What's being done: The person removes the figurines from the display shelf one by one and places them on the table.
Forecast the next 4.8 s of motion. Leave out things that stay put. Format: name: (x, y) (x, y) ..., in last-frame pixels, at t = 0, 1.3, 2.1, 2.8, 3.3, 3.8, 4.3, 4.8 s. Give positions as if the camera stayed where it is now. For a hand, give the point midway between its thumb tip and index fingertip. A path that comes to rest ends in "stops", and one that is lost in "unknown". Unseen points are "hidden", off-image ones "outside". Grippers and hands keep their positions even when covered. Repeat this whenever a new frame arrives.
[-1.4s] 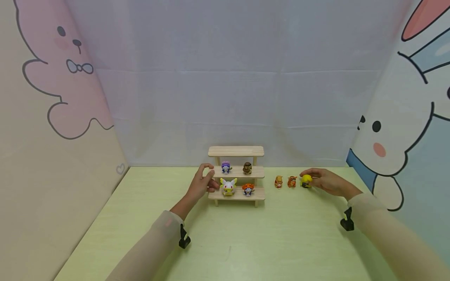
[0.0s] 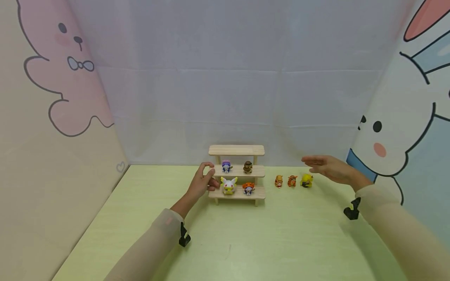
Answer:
brown figurine: (247, 167) (247, 167) (247, 167) (247, 167) (248, 167) (255, 167) (265, 167) (273, 169)
right hand: (305, 164) (269, 166) (253, 165) (244, 166) (245, 167) (253, 166) (262, 166) (270, 169)

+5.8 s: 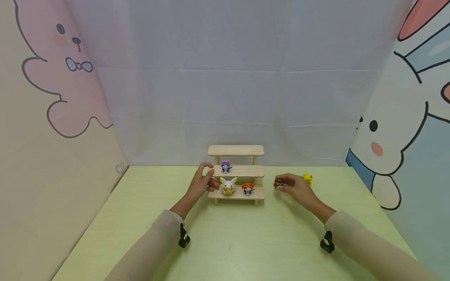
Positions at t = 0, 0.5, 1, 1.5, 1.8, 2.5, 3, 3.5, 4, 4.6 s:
brown figurine: (278, 183) (278, 190) stops
right hand: (275, 182) (275, 189) (276, 191) (276, 192) (276, 192) (277, 182) (270, 172) (251, 168) (239, 166) (230, 164)

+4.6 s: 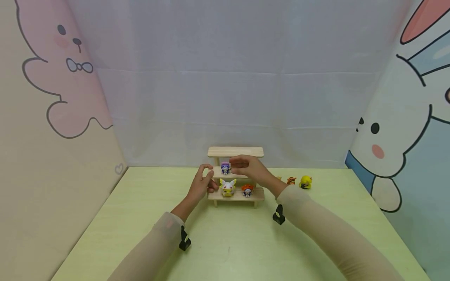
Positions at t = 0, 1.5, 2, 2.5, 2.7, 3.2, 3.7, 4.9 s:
purple figurine: (226, 168) (229, 167) (235, 168) (245, 169) (250, 169) (258, 170) (267, 171) (286, 181)
right hand: (230, 165) (225, 166) (230, 167) (241, 168) (246, 168) (254, 169) (263, 168) (282, 179)

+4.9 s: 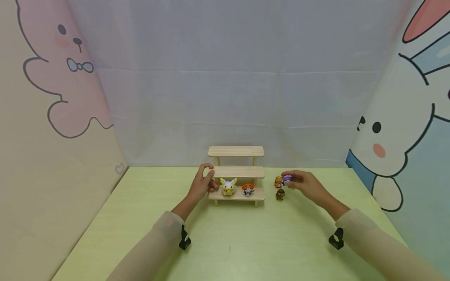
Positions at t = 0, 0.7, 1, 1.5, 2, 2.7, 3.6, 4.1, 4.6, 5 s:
purple figurine: (287, 180) (294, 188) (294, 192) (295, 195) stops
right hand: (283, 178) (289, 187) (290, 191) (291, 193) (291, 193) (292, 189) (284, 182) (276, 184) (268, 187) (260, 189)

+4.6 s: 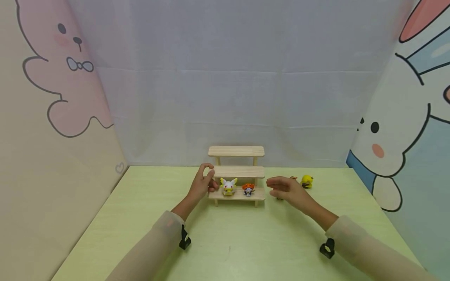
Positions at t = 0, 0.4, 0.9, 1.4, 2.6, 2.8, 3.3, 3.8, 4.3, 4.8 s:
orange-haired clown figurine: (248, 190) (248, 190) (248, 190) (248, 189) (249, 189) (250, 188) (256, 189) (265, 189) (276, 188) (286, 186)
right hand: (268, 187) (260, 189) (252, 188) (246, 187) (243, 189) (245, 188) (251, 188) (260, 187) (271, 186) (283, 184)

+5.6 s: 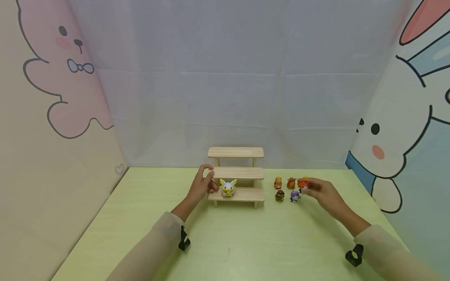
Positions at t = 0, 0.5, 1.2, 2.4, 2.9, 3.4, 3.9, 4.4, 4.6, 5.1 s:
orange-haired clown figurine: (303, 187) (309, 189) (310, 192) (311, 198) stops
right hand: (299, 185) (303, 187) (304, 191) (304, 197) (304, 195) (307, 189) (303, 185) (290, 185) (285, 185) (271, 187)

